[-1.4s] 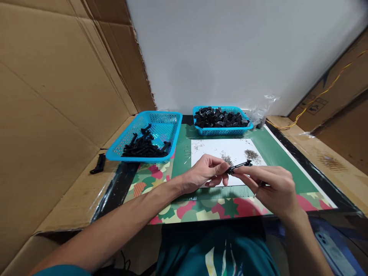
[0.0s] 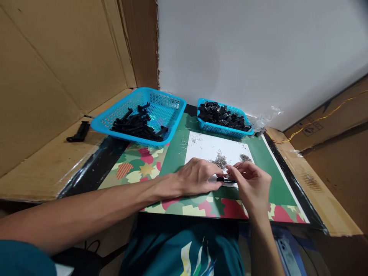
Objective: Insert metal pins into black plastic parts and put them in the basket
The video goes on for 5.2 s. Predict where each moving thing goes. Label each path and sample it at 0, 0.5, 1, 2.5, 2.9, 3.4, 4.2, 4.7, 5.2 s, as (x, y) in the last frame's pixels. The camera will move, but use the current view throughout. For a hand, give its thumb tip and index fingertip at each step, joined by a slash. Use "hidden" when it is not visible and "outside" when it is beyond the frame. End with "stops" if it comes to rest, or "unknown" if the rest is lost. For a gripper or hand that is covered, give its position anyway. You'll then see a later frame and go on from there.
black plastic part: (225, 180) (223, 180) (222, 177) (228, 153) (234, 162) (233, 172) (233, 174) (230, 176) (230, 176)
left hand: (219, 182)/(223, 177) (220, 183)/(219, 181) (220, 182)/(222, 179) (225, 166)/(228, 165) (232, 173)/(233, 177) (235, 181)/(231, 185) (233, 178)/(238, 176) (233, 184)/(234, 184) (232, 182)/(235, 185)
right hand: (229, 166)/(234, 174) (225, 167)/(229, 176) (227, 167)/(229, 178) (253, 169)/(251, 171) (249, 173)/(248, 177) (233, 181)/(231, 182) (249, 172)/(246, 178) (237, 174)/(235, 180) (236, 172)/(232, 175)

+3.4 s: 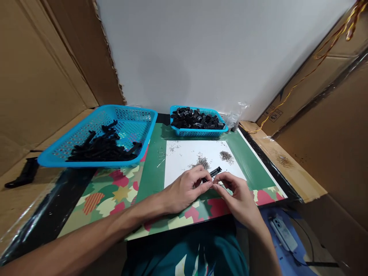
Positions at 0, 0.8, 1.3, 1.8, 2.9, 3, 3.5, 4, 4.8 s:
black plastic part: (212, 174) (212, 176) (211, 179) (211, 178) (211, 176) (211, 176) (212, 177) (213, 177) (203, 99)
thin metal rod tool: hidden hidden (221, 173) (219, 172) (231, 164) (229, 162) (219, 167) (219, 169) (234, 166)
left hand: (214, 183)/(213, 187) (212, 181)/(218, 176) (215, 186)/(217, 185) (213, 184)/(217, 185) (211, 182)/(213, 188) (211, 183)/(213, 188) (211, 184)/(217, 184) (211, 183)/(216, 185) (209, 103)/(206, 102)
right hand: (213, 183)/(212, 184) (227, 170)/(227, 176) (219, 174)/(218, 180) (217, 172)/(215, 176) (225, 160)/(220, 165) (225, 159)/(223, 165) (218, 162)/(221, 170) (217, 164)/(220, 171) (232, 162)/(228, 171)

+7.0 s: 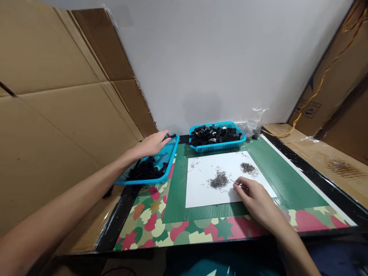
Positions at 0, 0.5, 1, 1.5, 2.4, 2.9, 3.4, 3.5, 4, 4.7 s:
black plastic part: (171, 136) (210, 164) (212, 174) (215, 176) (220, 184) (224, 182) (225, 185) (226, 187) (227, 190) (227, 190)
thin metal rod tool: (236, 183) (231, 187) (238, 189) (236, 189) (234, 193) (233, 195) (240, 220) (234, 219) (239, 225) (238, 221)
left hand: (171, 139)/(171, 139) (212, 166)/(217, 161) (216, 176)/(215, 172) (217, 183)/(222, 185) (224, 190)/(226, 195) (224, 195)/(230, 194) (223, 198)/(225, 168) (221, 199)/(226, 170) (222, 201)/(230, 182) (222, 201)/(230, 183)
right hand: (235, 183)/(239, 193) (227, 190)/(226, 194) (237, 189)/(240, 193) (232, 189)/(236, 192) (230, 191)/(231, 190) (231, 197)/(231, 200) (234, 199)/(228, 198) (232, 201)/(222, 198) (233, 207)/(222, 203) (233, 206)/(220, 202)

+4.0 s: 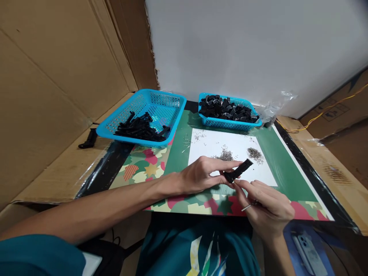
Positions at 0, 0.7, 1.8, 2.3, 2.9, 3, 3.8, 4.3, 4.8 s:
black plastic part: (238, 170) (236, 170) (232, 172) (228, 170) (226, 171) (227, 171) (220, 141) (224, 144) (225, 147)
left hand: (227, 180)/(245, 163) (226, 179)/(242, 164) (228, 175)/(228, 169) (224, 173)/(226, 170) (225, 173)/(220, 174) (225, 173)/(221, 174) (223, 151)/(217, 150) (223, 154)/(221, 153) (222, 155)/(225, 157)
right hand: (238, 187)/(234, 183) (239, 186)/(231, 181) (250, 167)/(243, 166) (232, 155)/(238, 158) (231, 157)/(235, 162) (231, 158)/(235, 162) (241, 162)/(236, 166) (226, 171)/(225, 177) (240, 159)/(239, 159)

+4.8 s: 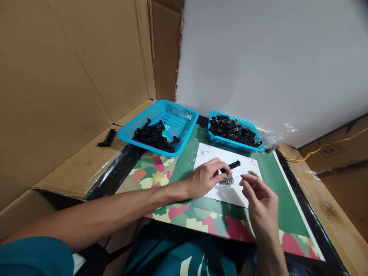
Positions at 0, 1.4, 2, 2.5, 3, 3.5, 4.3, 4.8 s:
black plastic part: (231, 166) (230, 168) (233, 173) (234, 179) (235, 181) (230, 175) (231, 171) (231, 172)
thin metal rod tool: hidden hidden (238, 186) (238, 188) (233, 189) (259, 182) (244, 174) (261, 189)
left hand: (226, 174)/(230, 176) (228, 175)/(230, 171) (230, 181)/(235, 182) (234, 188)/(233, 189) (233, 188)/(231, 190) (225, 185)/(223, 186) (226, 178)/(229, 180) (227, 179)/(229, 181)
right hand: (242, 181)/(241, 179) (234, 186)/(233, 189) (239, 186)/(240, 190) (236, 187)/(240, 187) (233, 190)/(236, 192) (258, 181)/(256, 183) (239, 172)/(237, 175) (263, 183)/(262, 187)

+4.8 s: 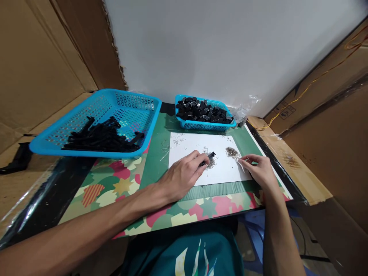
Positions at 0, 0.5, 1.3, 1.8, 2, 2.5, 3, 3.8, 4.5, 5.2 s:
black plastic part: (209, 157) (210, 157) (217, 164) (213, 159) (213, 158) (214, 175) (216, 176) (217, 180) stops
thin metal rod tool: (240, 165) (239, 163) hidden hidden hidden hidden (225, 172) (238, 169) (233, 168) (233, 168)
left hand: (206, 165)/(209, 167) (206, 166)/(210, 167) (217, 173)/(213, 177) (215, 163)/(209, 172) (212, 164)/(214, 171) (216, 181)/(221, 180) (216, 179)/(221, 184) (221, 188)/(221, 186) (220, 193)/(219, 186) (220, 192)/(219, 186)
right hand: (240, 159)/(240, 162) (238, 161)/(239, 166) (212, 176)/(213, 179) (217, 172)/(210, 172) (223, 166)/(222, 167) (228, 169)/(228, 173) (222, 170)/(224, 175) (237, 167)/(232, 168) (228, 167)/(229, 170) (224, 168)/(225, 175)

